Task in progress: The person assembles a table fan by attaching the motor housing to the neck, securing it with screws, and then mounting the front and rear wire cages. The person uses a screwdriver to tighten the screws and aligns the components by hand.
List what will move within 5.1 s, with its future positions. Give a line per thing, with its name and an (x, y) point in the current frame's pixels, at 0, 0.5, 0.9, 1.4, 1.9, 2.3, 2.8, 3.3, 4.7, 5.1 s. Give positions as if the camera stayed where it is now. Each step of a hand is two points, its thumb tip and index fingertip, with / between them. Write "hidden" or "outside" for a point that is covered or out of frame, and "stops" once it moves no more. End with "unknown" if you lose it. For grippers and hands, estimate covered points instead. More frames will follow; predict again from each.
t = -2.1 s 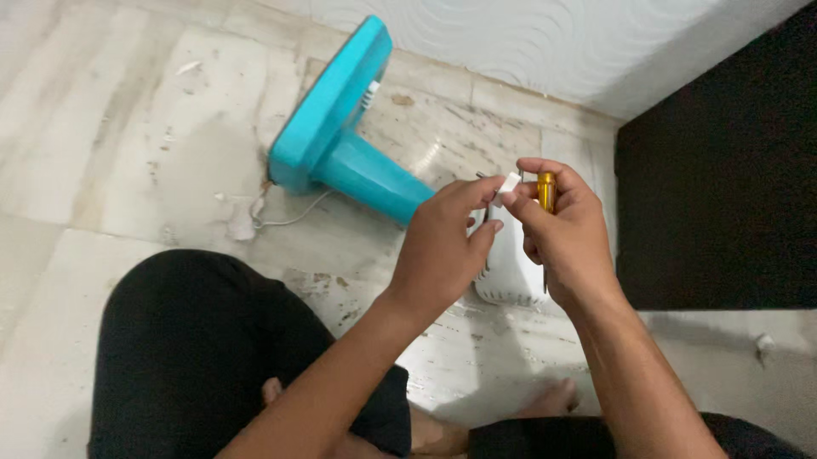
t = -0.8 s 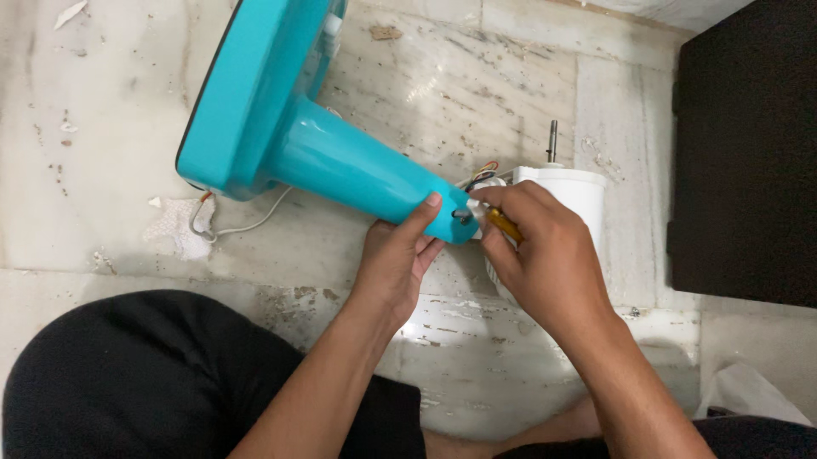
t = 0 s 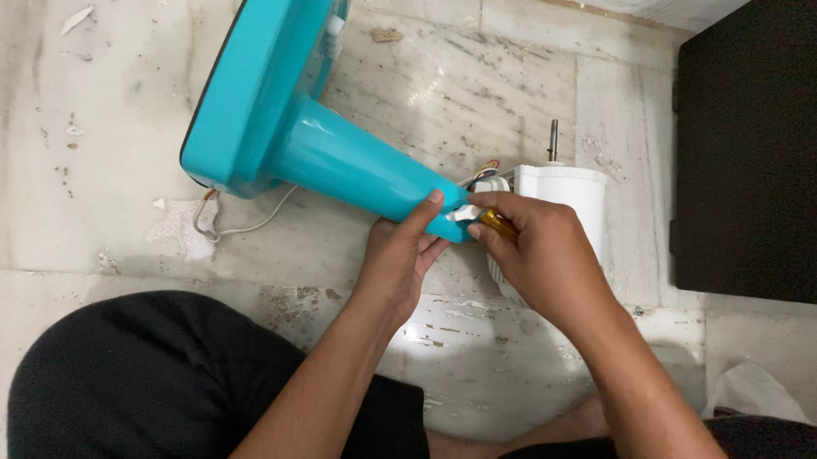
yellow-handled screwdriver: (499, 224) (517, 224) (513, 216) (495, 242) (487, 240) (489, 228) (498, 222) (476, 225) (485, 227) (501, 222)
right hand: (468, 231)/(473, 206) (476, 239)/(482, 202) (475, 231)/(483, 198) (459, 254)/(467, 233) (465, 251)/(446, 204) (472, 237)/(462, 196) (470, 219)/(480, 188) (453, 218)/(469, 199) (447, 231)/(486, 234) (470, 229)/(455, 198)

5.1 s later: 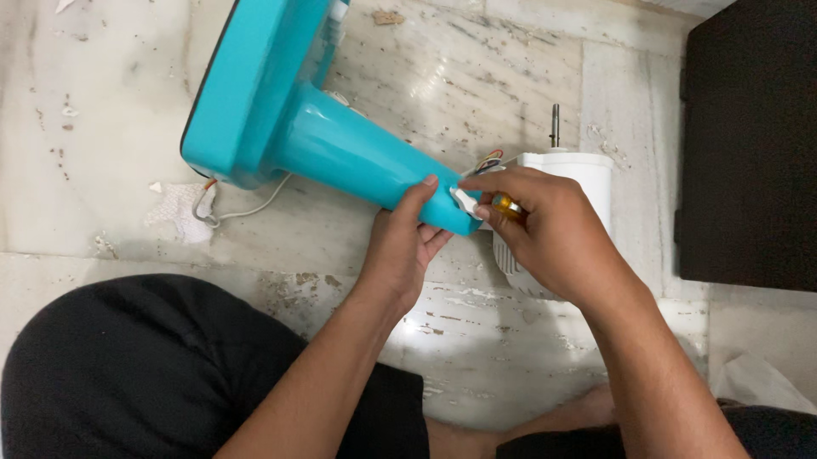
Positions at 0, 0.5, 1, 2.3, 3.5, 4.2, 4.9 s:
yellow-handled screwdriver: (508, 208) (503, 203) (503, 214) (489, 213) (483, 212) (501, 207) (505, 202)
right hand: (477, 216)/(462, 184) (462, 222)/(476, 189) (477, 226)/(454, 190) (453, 218)/(490, 231) (453, 215)/(492, 227) (466, 225)/(465, 190) (479, 212)/(473, 185)

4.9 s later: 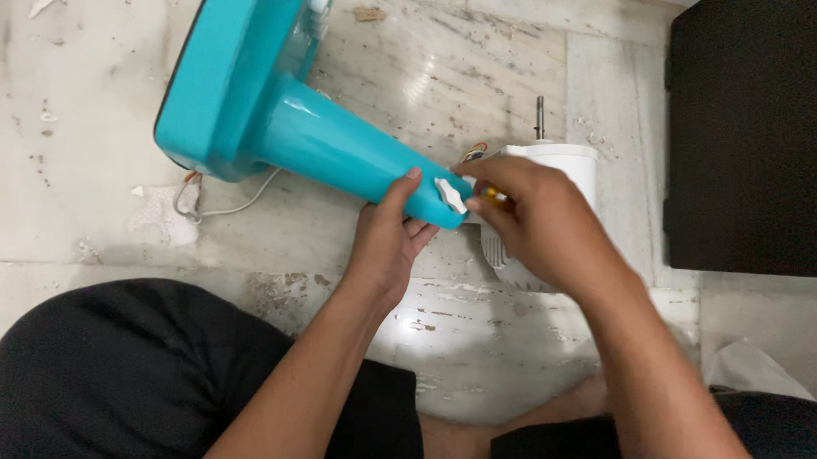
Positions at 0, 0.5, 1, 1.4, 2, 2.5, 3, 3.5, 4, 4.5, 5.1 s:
teal fan stand with white motor: (345, 148) (347, 147) (348, 149) (349, 149) (360, 148) (355, 154) (360, 159) (361, 155) (360, 153) (367, 152) (359, 148)
yellow-handled screwdriver: (494, 195) (484, 203) (483, 202) (481, 213) (487, 201) (455, 196) (484, 197) (487, 199) (524, 182) (602, 174) (604, 195)
left hand: (412, 172)/(423, 177) (412, 170)/(429, 176) (413, 172)/(427, 181) (415, 173)/(425, 181) (423, 173)/(433, 181) (418, 179)/(430, 180) (421, 179)/(431, 178) (423, 178)/(431, 179) (429, 177)/(426, 173) (435, 180)/(433, 175) (416, 177)/(422, 160)
right hand: (468, 206)/(461, 179) (465, 219)/(439, 181) (460, 216)/(438, 180) (469, 222)/(433, 181) (462, 221)/(442, 184) (446, 199)/(443, 177) (452, 218)/(444, 179) (453, 229)/(455, 180) (480, 210)/(491, 157) (536, 200)/(581, 160) (525, 205)/(587, 166)

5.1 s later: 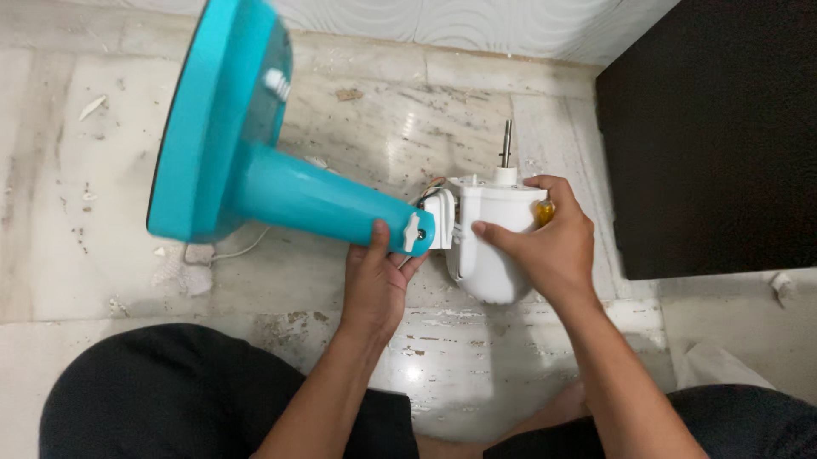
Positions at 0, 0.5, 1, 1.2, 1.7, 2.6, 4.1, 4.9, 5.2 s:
teal fan stand with white motor: (329, 204) (337, 206) (340, 195) (343, 200) (339, 207) (337, 215) (335, 156) (330, 161) (325, 163)
yellow-handled screwdriver: (544, 213) (535, 270) (536, 282) (539, 282) (544, 294) (536, 269) (531, 262) (546, 248) (535, 256)
white wing knob screw: (411, 232) (403, 235) (398, 221) (399, 226) (400, 226) (398, 238) hidden hidden hidden
left hand: (379, 221)/(387, 207) (368, 223)/(390, 208) (370, 221)/(373, 202) (378, 224)/(374, 206) (381, 230)/(374, 218) (375, 236)/(372, 217) (378, 152)/(368, 136) (362, 166)/(367, 149) (359, 162)/(373, 154)
right hand: (479, 231)/(526, 191) (476, 258)/(536, 224) (487, 274)/(532, 240) (492, 273)/(534, 240) (490, 281)/(529, 251) (479, 273)/(550, 218) (483, 250)/(556, 215) (485, 261)/(559, 190) (478, 264)/(529, 199)

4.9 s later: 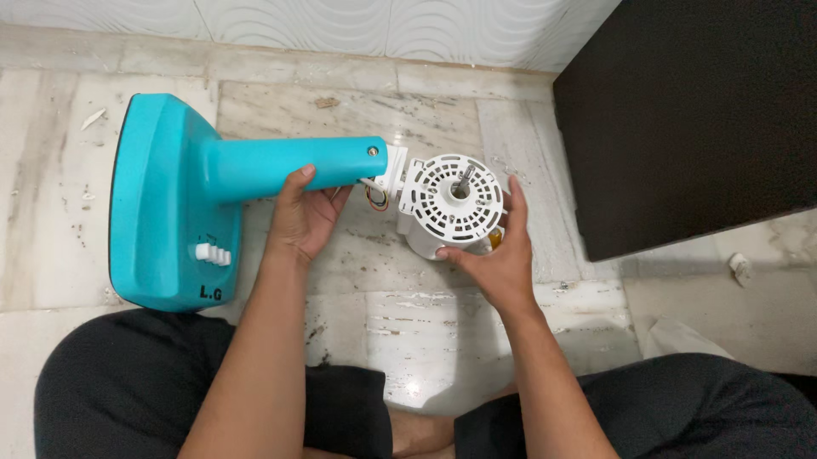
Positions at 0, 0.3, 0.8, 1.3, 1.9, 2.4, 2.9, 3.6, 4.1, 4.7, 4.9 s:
yellow-handled screwdriver: (495, 238) (485, 246) (476, 250) (490, 242) (522, 204) (207, 267) outside outside outside outside outside
left hand: (312, 167)/(323, 153) (306, 163)/(330, 157) (414, 215)/(370, 162) (419, 229)/(406, 190) (413, 244)/(385, 194) (153, 302)/(62, 249) outside outside outside outside outside
right hand: (436, 253)/(505, 182) (431, 257)/(478, 191) (426, 259)/(471, 199) (446, 245)/(469, 194) (484, 184)/(473, 169) (134, 276)/(119, 251) outside outside outside outside outside

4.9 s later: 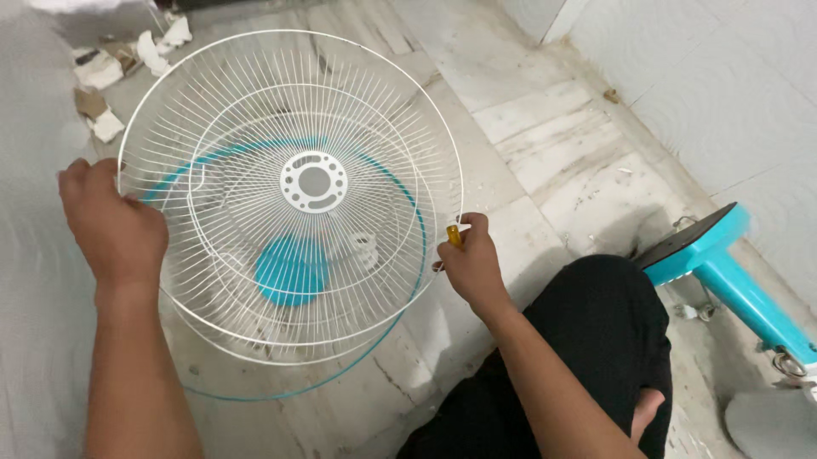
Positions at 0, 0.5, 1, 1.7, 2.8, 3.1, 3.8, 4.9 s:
yellow-handled screwdriver: (454, 237) (675, 262) outside outside outside outside outside outside
white rear wire cage: (311, 182) (462, 160) (785, 241) (808, 356) (780, 385) (767, 386) (782, 389) (786, 422)
left hand: (126, 207)/(119, 170) (301, 133)/(299, 97) (683, 157)/(703, 124) (757, 267)/(767, 249) (733, 287)/(730, 280) (708, 286)/(709, 279) (728, 299)/(726, 287) outside
right hand: (445, 245)/(460, 222) (654, 270)/(670, 242) outside outside outside outside outside outside

